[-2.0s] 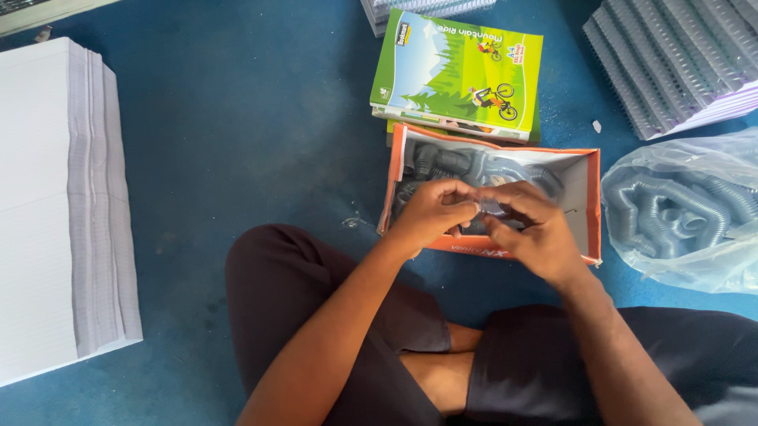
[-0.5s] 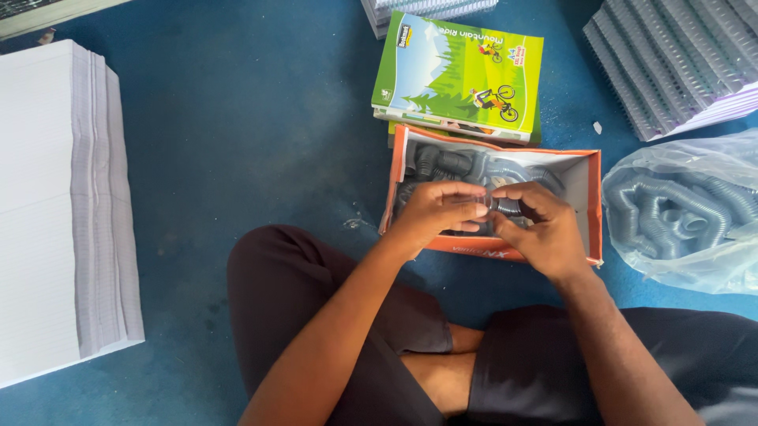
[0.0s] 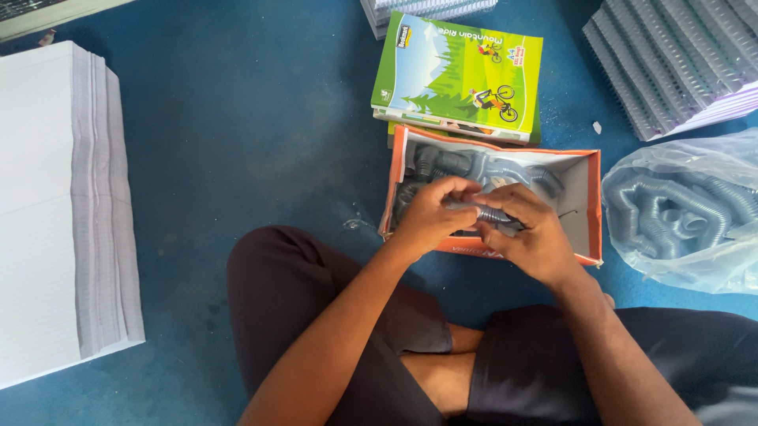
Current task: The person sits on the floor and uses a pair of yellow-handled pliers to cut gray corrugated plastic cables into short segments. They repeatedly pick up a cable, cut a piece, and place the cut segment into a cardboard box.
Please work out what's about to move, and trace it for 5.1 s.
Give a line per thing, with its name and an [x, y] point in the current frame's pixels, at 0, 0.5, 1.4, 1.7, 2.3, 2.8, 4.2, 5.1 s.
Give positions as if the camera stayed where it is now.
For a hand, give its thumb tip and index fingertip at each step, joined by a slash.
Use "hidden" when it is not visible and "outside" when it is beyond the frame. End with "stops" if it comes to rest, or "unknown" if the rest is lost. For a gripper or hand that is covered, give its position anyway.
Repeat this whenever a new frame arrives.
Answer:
short gray coil segment: [488, 213] [504, 207] [496, 209] [502, 206] [492, 212] stops
right hand: [484, 231]/[479, 201] [493, 219]/[494, 194] [489, 221]/[492, 196] [493, 217]/[492, 193] [481, 232]/[482, 196] [488, 223]/[489, 194] [483, 229]/[482, 196] [489, 225]/[483, 194]

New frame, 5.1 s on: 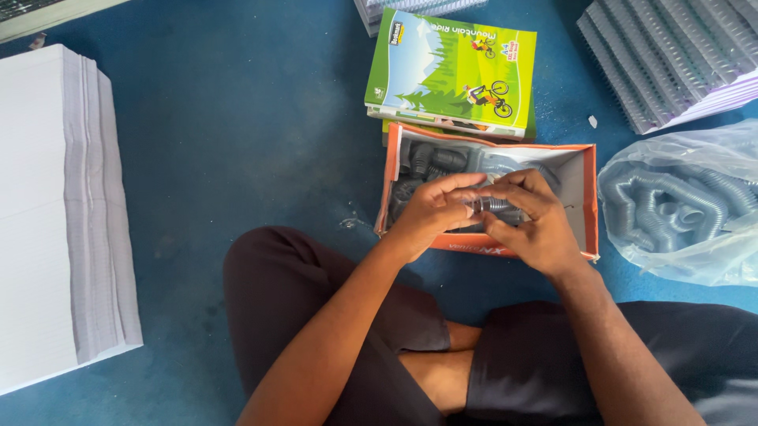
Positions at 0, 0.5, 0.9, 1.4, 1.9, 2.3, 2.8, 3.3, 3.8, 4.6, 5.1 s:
short gray coil segment: [490, 206] [489, 208] [487, 207] [485, 209] [486, 208] [490, 203] [490, 207] [404, 150] [334, 131] hidden hidden
left hand: [472, 208]/[484, 177] [475, 210]/[484, 178] [468, 207]/[485, 177] [465, 203]/[481, 174] [470, 207]/[481, 176] [476, 211]/[486, 181] [475, 216]/[493, 192] [385, 150]/[396, 139] [328, 143]/[321, 131] [344, 147]/[345, 134] [350, 146]/[353, 139]
right hand: [485, 222]/[479, 191] [480, 229]/[473, 192] [481, 226]/[478, 192] [479, 230]/[474, 194] [476, 232]/[475, 195] [502, 233]/[533, 143] [513, 213]/[528, 142] [539, 177]/[529, 146] [536, 172]/[514, 164] [595, 159]/[587, 158] [638, 189]/[676, 164]

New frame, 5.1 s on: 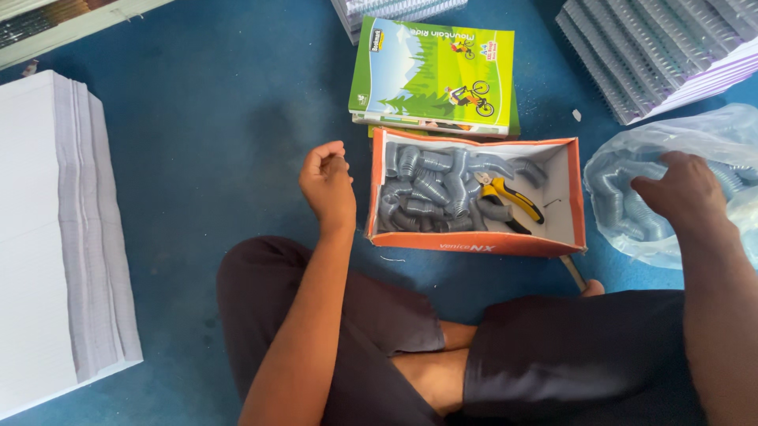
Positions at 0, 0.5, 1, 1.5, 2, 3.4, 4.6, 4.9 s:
long gray corrugated coil: [634, 201] [675, 178] hidden [571, 165] [466, 164] [497, 213] [421, 224] [431, 254]
left hand: [339, 154]/[342, 146] [367, 161]/[371, 155] [391, 161]/[394, 154] [562, 220]/[528, 122] [475, 162]/[468, 134] [489, 258]/[477, 187] [440, 211]/[427, 219] [445, 229]/[426, 239]
right hand: [628, 179]/[664, 152] [623, 189]/[638, 167] [672, 151]/[680, 132] [575, 184]/[589, 147] [547, 198]/[549, 135] [472, 228]/[494, 185] [586, 196]/[580, 197] [632, 165]/[622, 159]

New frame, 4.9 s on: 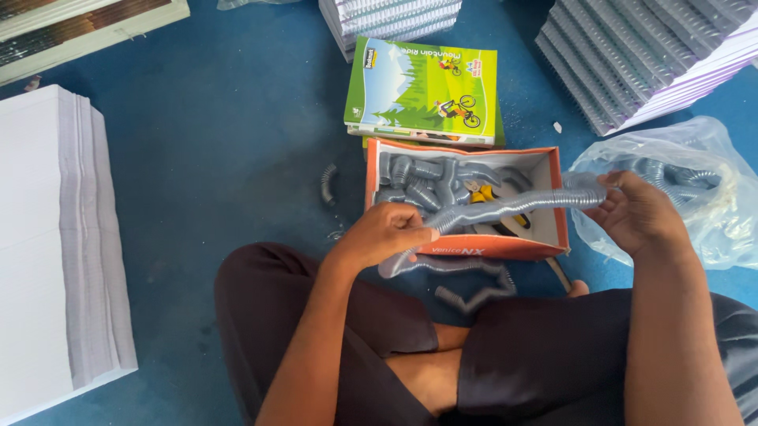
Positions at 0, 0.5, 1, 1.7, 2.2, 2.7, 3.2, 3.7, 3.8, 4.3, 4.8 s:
long gray corrugated coil: [424, 233] [476, 271] [465, 264] [430, 257] [441, 262] stops
left hand: [437, 234]/[419, 244] [432, 199]/[444, 204] [424, 183]/[462, 205] [436, 190]/[434, 184] [444, 224]/[442, 194] [444, 218]/[447, 202] [446, 219]/[449, 204] [441, 217]/[445, 204] [439, 216]/[445, 204] [446, 219]/[447, 210] [449, 221]/[453, 208]
right hand: [610, 173]/[601, 168] [590, 165]/[600, 139] [454, 231]/[457, 194] [444, 247]/[439, 228] [467, 217]/[471, 195] [458, 230]/[456, 215] [462, 228]/[458, 219] [471, 215]/[463, 209] [473, 211]/[464, 208] [457, 228]/[459, 209] [460, 227]/[456, 204]

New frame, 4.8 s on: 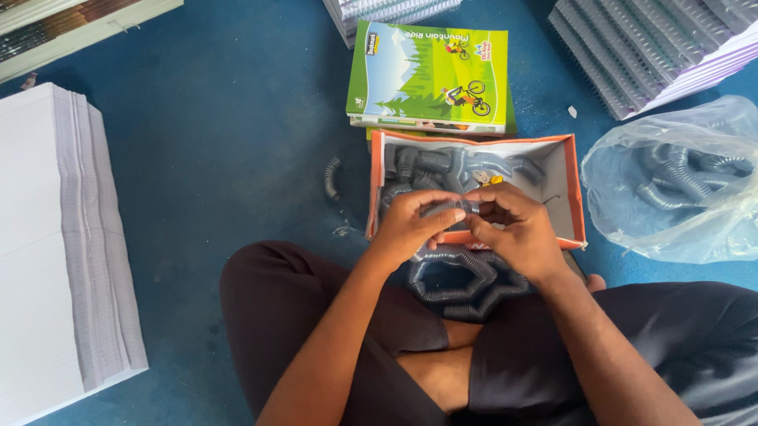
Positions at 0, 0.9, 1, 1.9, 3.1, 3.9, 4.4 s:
right hand: [470, 221]/[466, 197] [467, 229]/[458, 202] [470, 226]/[463, 200] [471, 224]/[464, 198] [475, 221]/[472, 194] [476, 219]/[476, 195] [466, 236]/[456, 204]

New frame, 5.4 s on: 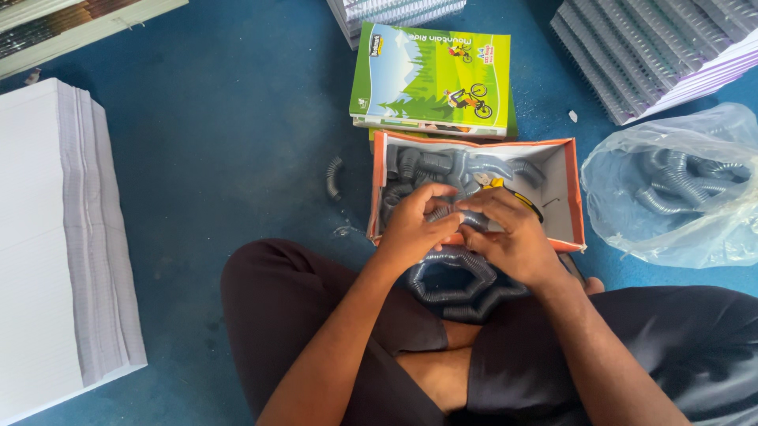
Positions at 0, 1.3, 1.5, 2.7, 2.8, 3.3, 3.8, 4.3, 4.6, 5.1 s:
right hand: [466, 233]/[459, 203] [475, 223]/[478, 197] [467, 233]/[463, 201] [468, 234]/[460, 203] [469, 231]/[464, 202] [464, 238]/[453, 206] [469, 228]/[468, 201] [464, 239]/[456, 206] stops

